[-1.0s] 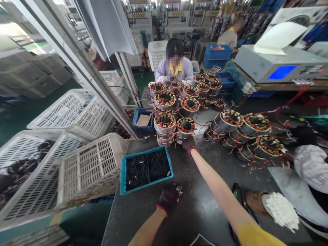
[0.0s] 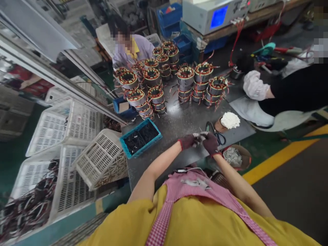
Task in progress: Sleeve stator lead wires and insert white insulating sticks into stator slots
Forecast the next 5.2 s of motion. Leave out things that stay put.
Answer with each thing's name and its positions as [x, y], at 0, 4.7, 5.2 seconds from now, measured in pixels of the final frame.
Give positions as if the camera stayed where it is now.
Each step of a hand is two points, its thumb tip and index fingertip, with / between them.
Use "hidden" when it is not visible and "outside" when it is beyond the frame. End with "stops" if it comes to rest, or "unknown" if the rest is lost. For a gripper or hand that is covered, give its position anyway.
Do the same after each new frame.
stack of wound stators: [185, 83] [185, 83] [184, 105]
left hand: [200, 135]/[202, 140] [156, 128]/[157, 123] unknown
right hand: [198, 136]/[200, 136] [205, 144]/[202, 140] [205, 151]/[203, 145]

